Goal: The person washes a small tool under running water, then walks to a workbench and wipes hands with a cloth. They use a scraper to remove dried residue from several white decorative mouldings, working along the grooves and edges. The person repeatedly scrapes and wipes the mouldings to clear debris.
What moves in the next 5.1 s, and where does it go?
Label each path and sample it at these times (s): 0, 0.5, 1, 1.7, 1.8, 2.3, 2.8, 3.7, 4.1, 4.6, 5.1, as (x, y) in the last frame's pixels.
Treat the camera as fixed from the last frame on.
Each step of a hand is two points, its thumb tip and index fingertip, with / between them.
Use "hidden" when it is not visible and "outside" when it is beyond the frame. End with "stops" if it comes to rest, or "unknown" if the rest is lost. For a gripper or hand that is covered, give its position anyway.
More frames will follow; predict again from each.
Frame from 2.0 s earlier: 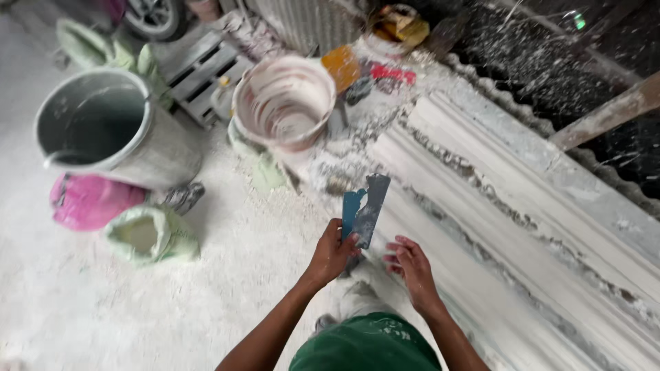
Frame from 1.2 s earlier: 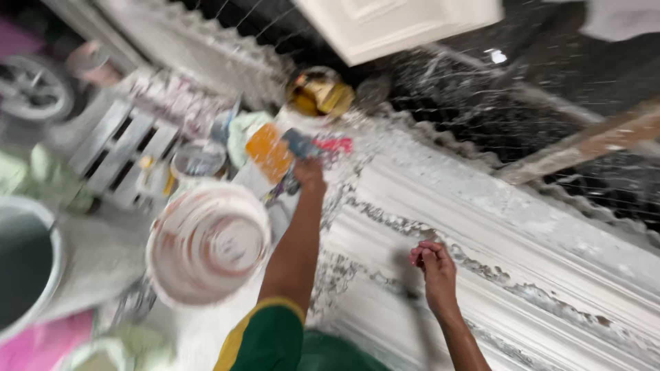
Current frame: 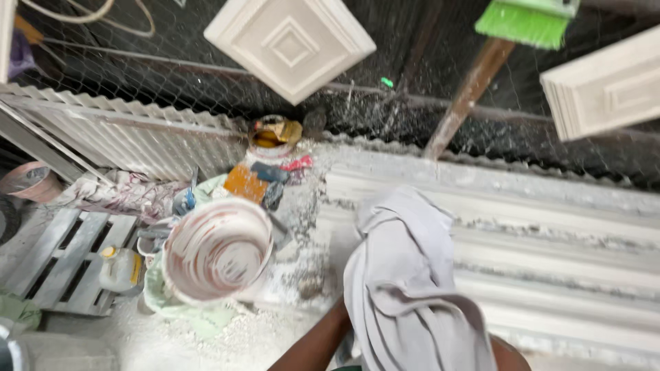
light grey cloth: (410, 286) outside outside outside outside outside outside outside outside outside outside
left hand: (399, 258)/(405, 251) outside outside outside outside outside outside outside outside outside outside
right hand: (469, 335)/(468, 320) outside outside outside outside outside outside outside outside outside outside

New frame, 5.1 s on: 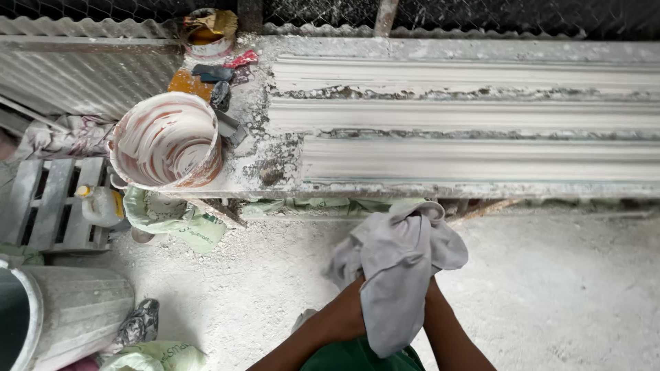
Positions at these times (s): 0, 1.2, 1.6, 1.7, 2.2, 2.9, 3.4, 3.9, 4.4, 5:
light grey cloth: (400, 268) hidden outside outside hidden hidden hidden hidden hidden hidden
plaster-coated orange bucket: (167, 142) (167, 142) (167, 142) (167, 142) (167, 142) (187, 143) (93, 121) (99, 107) (105, 85) (122, 82)
small grey scoop: (231, 128) (231, 128) (231, 128) (231, 128) (231, 128) (241, 131) (249, 133) (164, 131) (146, 103) (146, 103)
right hand: (383, 239)/(374, 213) outside (366, 38)/(366, 33) (359, 36)/(357, 34) (320, 70)/(314, 72) (204, 88)/(198, 79) (189, 80)/(179, 78) (32, 47)/(37, 44) (36, 27)/(35, 20) (163, 93)/(168, 94)

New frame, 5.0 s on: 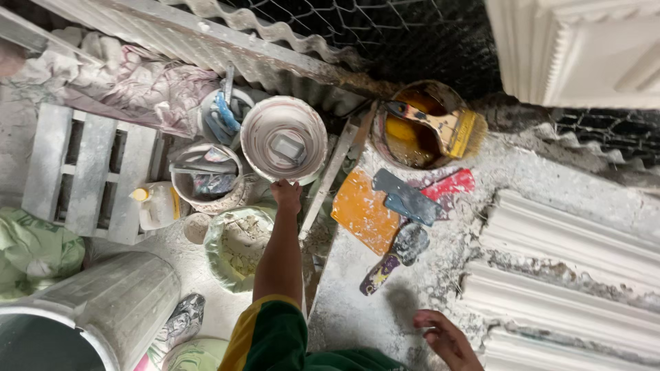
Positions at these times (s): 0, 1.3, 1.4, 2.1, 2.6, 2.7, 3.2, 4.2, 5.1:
plaster-coated orange bucket: (284, 139) (288, 160) stops
putty knife with purple handle: (396, 258) (330, 290) (327, 288) (321, 287) (362, 317) (381, 330) (327, 321) outside (500, 323)
left hand: (280, 169)/(281, 170) (326, 339)/(316, 312) (335, 334)/(323, 308) (333, 328)/(311, 303) (375, 360)/(358, 330) (376, 364)/(353, 336) (349, 359)/(348, 354) outside (504, 342)/(502, 336)
right hand: (429, 333)/(420, 313) (335, 313)/(341, 322) (336, 315)/(344, 324) (347, 329)/(334, 309) outside/(377, 341) (393, 370)/(393, 348) outside outside (537, 360)/(525, 339)

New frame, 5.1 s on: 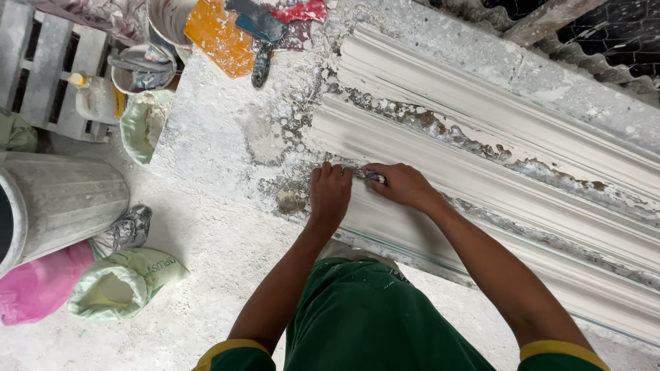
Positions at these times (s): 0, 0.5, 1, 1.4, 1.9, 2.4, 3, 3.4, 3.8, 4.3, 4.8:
putty knife with purple handle: (361, 173) (357, 198) (167, 111) (245, 133) (362, 183) (426, 212) (482, 238) (584, 278) (655, 301) outside outside
left hand: (349, 177)/(347, 171) (364, 199)/(372, 206) (194, 116)/(171, 106) (261, 155)/(243, 138) (341, 189)/(359, 178) (399, 196)/(416, 202) (464, 227)/(475, 226) (565, 268)/(573, 264) (637, 292)/(644, 287) outside outside
right hand: (373, 187)/(368, 170) (366, 233)/(371, 211) (364, 235)/(361, 220) (358, 234)/(354, 221) (407, 252)/(410, 239) (431, 285)/(442, 276) (481, 322)/(490, 313) (560, 357)/(565, 346) outside outside outside

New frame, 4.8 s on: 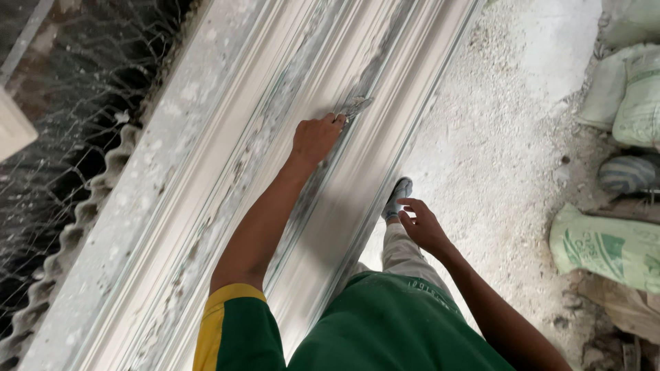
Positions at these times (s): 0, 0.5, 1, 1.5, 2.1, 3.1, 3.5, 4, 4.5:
putty knife with purple handle: (352, 108) outside outside outside outside outside outside outside outside
left hand: (334, 130)/(339, 117) (398, 19)/(398, 6) outside outside outside outside stops
right hand: (401, 213)/(400, 202) (483, 89)/(477, 85) (504, 21)/(496, 25) outside outside outside outside outside outside

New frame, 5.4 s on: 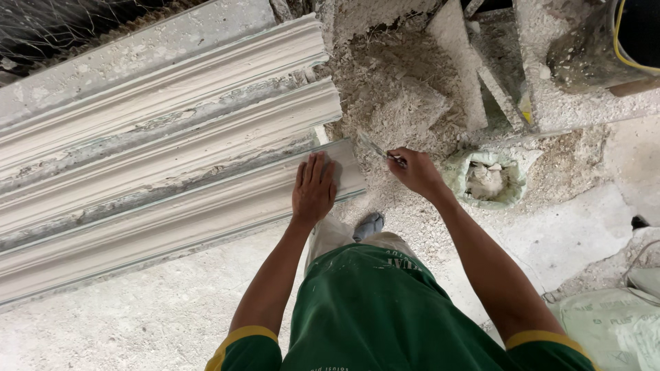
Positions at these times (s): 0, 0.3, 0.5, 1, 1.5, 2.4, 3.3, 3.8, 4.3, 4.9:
putty knife with purple handle: (382, 153) (374, 154) (385, 150) (363, 129) (358, 116) (367, 83) (333, 24) (334, 6) outside outside
left hand: (334, 180)/(331, 160) (335, 180)/(332, 161) (333, 179)/(331, 160) (315, 167)/(310, 147) (292, 129)/(283, 105) (294, 120)/(286, 101) (302, 115)/(286, 93) (302, 113)/(285, 91) (307, 74)/(296, 61) outside
right hand: (385, 164)/(387, 159) (377, 162)/(379, 157) (385, 157)/(389, 150) (367, 139)/(370, 132) (361, 124)/(364, 118) (373, 95)/(377, 90) (339, 32)/(344, 33) (342, 18)/(347, 16) (330, 5)/(334, 4) (332, 26)/(338, 23)

